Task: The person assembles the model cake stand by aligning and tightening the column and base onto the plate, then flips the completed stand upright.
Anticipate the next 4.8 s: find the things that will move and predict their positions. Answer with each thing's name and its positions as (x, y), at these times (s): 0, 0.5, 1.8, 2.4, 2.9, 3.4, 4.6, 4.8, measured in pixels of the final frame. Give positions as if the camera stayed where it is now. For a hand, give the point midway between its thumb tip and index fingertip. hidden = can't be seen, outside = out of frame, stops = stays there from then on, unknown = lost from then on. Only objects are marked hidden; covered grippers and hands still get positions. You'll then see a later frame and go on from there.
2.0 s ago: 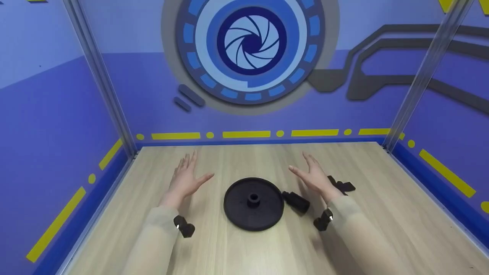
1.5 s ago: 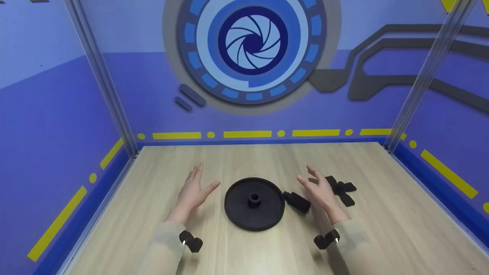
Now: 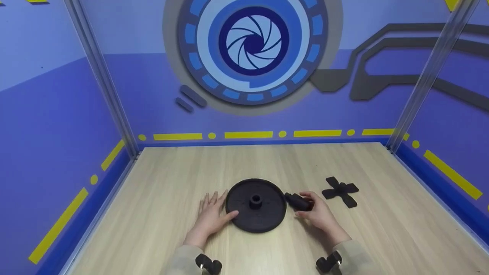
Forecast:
black cylindrical column: (298, 202) (300, 200) (283, 184) (263, 184) (257, 189) (257, 193) stops
right hand: (301, 205) (304, 203) (287, 180) (267, 182) (261, 185) (260, 187) stops

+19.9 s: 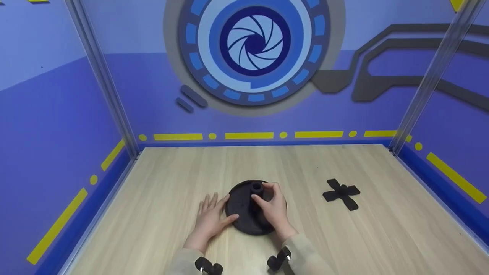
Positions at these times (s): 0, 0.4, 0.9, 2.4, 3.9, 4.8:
black cross-shaped base: (342, 193) (342, 193) (342, 193) (341, 193) (323, 187) (308, 185)
right hand: (260, 192) (266, 190) (298, 187) (350, 203) (336, 195) (327, 186)

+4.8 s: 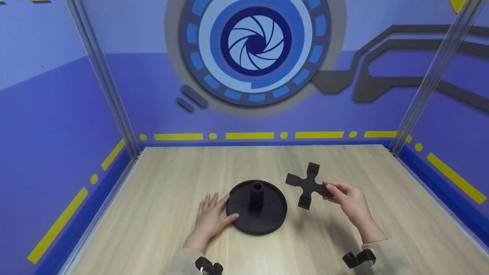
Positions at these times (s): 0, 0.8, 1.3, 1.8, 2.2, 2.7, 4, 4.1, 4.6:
black cross-shaped base: (309, 186) (276, 175) (260, 176) (258, 180) stops
right hand: (327, 186) (294, 175) (278, 174) (275, 178) (274, 181) (274, 183) (273, 191) (276, 190) (277, 175)

